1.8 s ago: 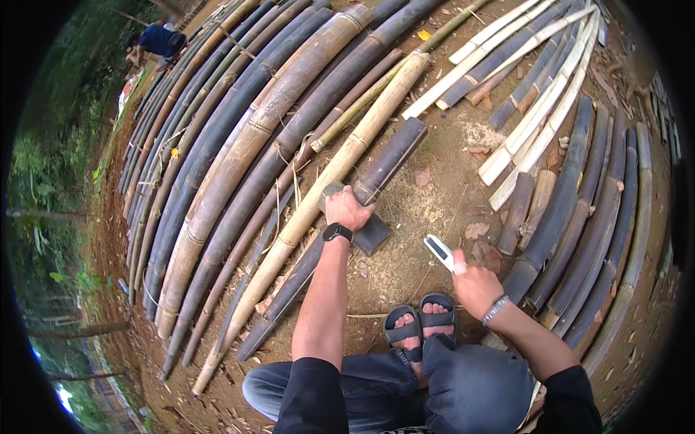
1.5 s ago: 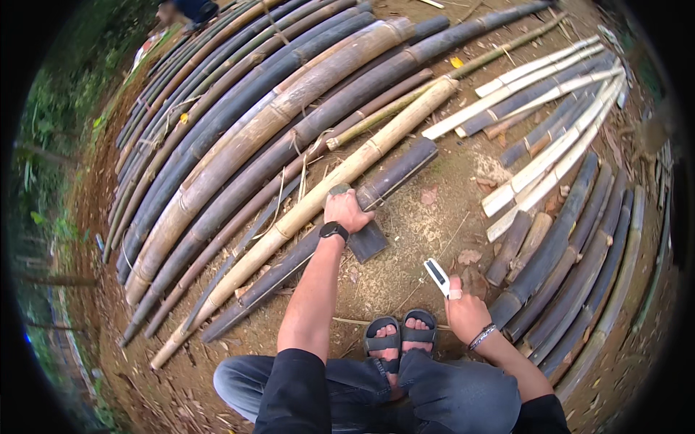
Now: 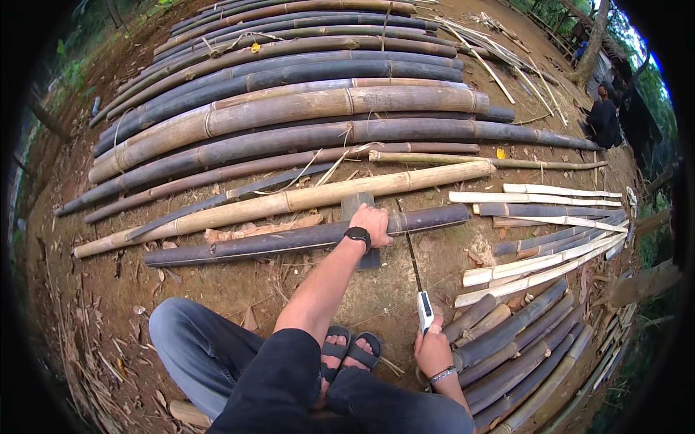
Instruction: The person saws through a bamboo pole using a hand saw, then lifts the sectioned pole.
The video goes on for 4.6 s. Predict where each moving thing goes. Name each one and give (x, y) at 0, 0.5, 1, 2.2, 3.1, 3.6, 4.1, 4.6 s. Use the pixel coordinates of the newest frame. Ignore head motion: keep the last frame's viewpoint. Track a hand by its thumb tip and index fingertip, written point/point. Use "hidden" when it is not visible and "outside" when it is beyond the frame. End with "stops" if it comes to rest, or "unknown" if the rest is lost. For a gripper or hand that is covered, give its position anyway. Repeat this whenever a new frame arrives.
hand saw with white and black handle: (424, 304) (420, 276) (428, 280) (424, 289) (424, 304) (420, 283) (427, 279) (420, 302)
left hand: (393, 239)/(382, 223) (391, 238)/(379, 221) (398, 240)/(387, 224) (394, 239)/(381, 222) (390, 241)/(379, 221) (392, 244)/(383, 226) (397, 247)/(388, 228) (388, 231)/(374, 211)
right hand: (419, 322)/(436, 308) (416, 310)/(435, 293) (423, 303)/(441, 290) (419, 311)/(437, 297) (421, 321)/(438, 308) (419, 313)/(437, 299) (425, 306)/(443, 292) (418, 322)/(436, 307)

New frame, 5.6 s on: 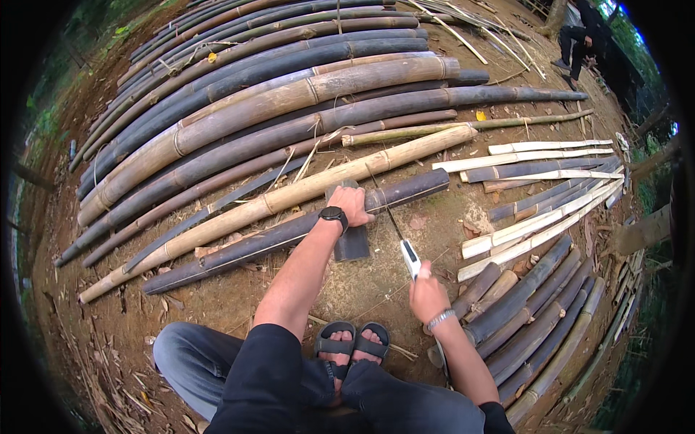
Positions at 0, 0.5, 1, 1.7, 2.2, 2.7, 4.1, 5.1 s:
hand saw with white and black handle: (409, 255) (412, 288) (394, 258) (393, 285) (395, 257) (402, 290) (431, 242) (412, 271)
short dark bamboo pole: (300, 227) (295, 227) (310, 216) (315, 209) (329, 214) (304, 228) (256, 199) (292, 234)
left hand: (373, 218)/(357, 202) (366, 216)/(352, 199) (364, 217)/(349, 198) (357, 215)/(343, 196) (366, 222)/(349, 202) (365, 224)/(345, 200) (347, 162)/(322, 140) (353, 236)/(347, 202)
right hand: (412, 288)/(427, 272) (415, 307)/(430, 290) (406, 295)/(414, 279) (402, 309)/(411, 294) (394, 294)/(406, 280) (409, 320)/(419, 305) (423, 276)/(444, 264) (404, 291)/(419, 288)

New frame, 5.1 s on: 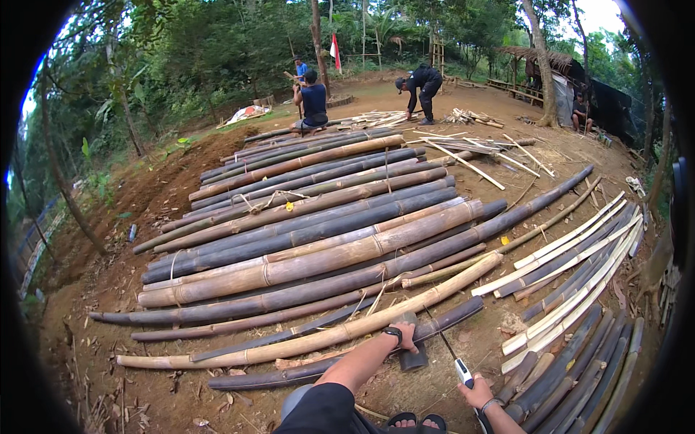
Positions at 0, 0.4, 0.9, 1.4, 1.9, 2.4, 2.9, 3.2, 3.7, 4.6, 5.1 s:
hand saw with white and black handle: (463, 371) (459, 373) (456, 375) (454, 382) (445, 383) (445, 379) (445, 380) (457, 376) (459, 377) (465, 365) (462, 384)
short dark bamboo pole: (364, 354) (359, 356) (353, 356) (352, 345) (355, 341) (354, 338) (363, 339) (373, 338) (379, 334) (385, 334) (380, 334)
left hand: (414, 352)/(408, 328) (334, 371)/(330, 345) (319, 375)/(314, 359) (315, 356)/(312, 342) (343, 326)/(342, 315) (400, 346)/(397, 322) (421, 343)/(418, 326) (434, 337)/(431, 322) (437, 343)/(432, 321) (441, 336)/(431, 324) (439, 337)/(429, 324)
right hand: (458, 386)/(469, 384) (454, 388)/(464, 386) (453, 391)/(462, 391) (448, 396)/(457, 398) (439, 398)/(448, 399) (441, 394)/(450, 394) (440, 400)/(454, 387) (454, 398)/(467, 382) (455, 397)/(467, 386) (460, 389)/(470, 381) (459, 397)/(473, 383)

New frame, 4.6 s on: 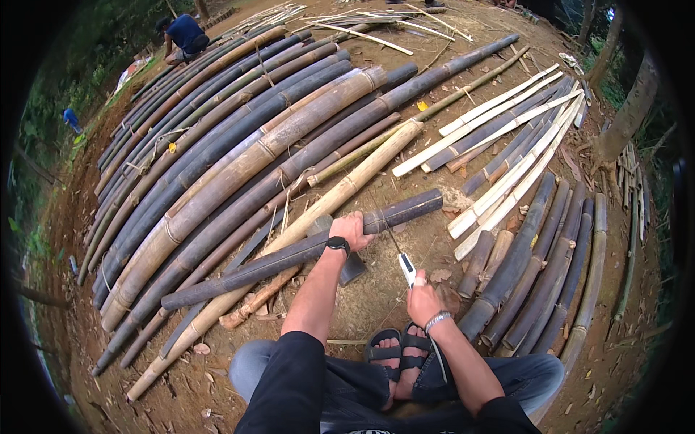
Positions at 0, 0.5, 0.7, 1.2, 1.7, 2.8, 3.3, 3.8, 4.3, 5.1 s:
hand saw with white and black handle: (406, 267) (410, 290) (404, 277) (404, 260) (407, 291) (396, 281) (403, 264) (407, 302) (405, 292) (399, 273)
right hand: (410, 297)/(419, 284) (412, 307)/(424, 286) (412, 304)/(421, 284) (411, 295)/(421, 278) (412, 308)/(421, 289) (407, 308)/(417, 292) (408, 297)/(418, 277) (412, 320)/(424, 300) (412, 316)/(422, 302) (404, 298)/(416, 282)

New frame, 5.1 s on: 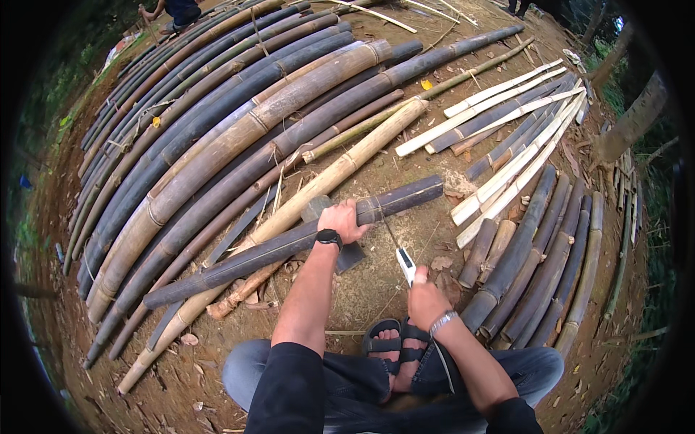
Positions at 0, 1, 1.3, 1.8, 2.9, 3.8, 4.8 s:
hand saw with white and black handle: (405, 261) (411, 286) (406, 283) (405, 284) (404, 263) (410, 261) (417, 287)
right hand: (410, 290)/(423, 273) (419, 310)/(428, 290) (415, 322)/(428, 302) (414, 314)/(423, 298) (414, 302)/(424, 282) (416, 289)/(428, 271) (422, 312)/(433, 290)

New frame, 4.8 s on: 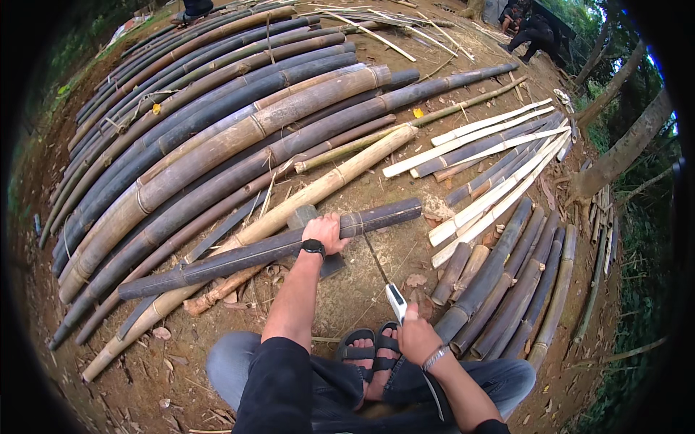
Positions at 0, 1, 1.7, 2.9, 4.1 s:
hand saw with white and black handle: (395, 298) (382, 292) (384, 269) (381, 278) (378, 312)
short dark bamboo pole: (273, 248) (280, 251) (297, 246) stops
right hand: (398, 322)/(409, 303) (390, 320)/(400, 302) (388, 323)/(401, 307) (389, 318)/(396, 309) (370, 336)/(385, 328)

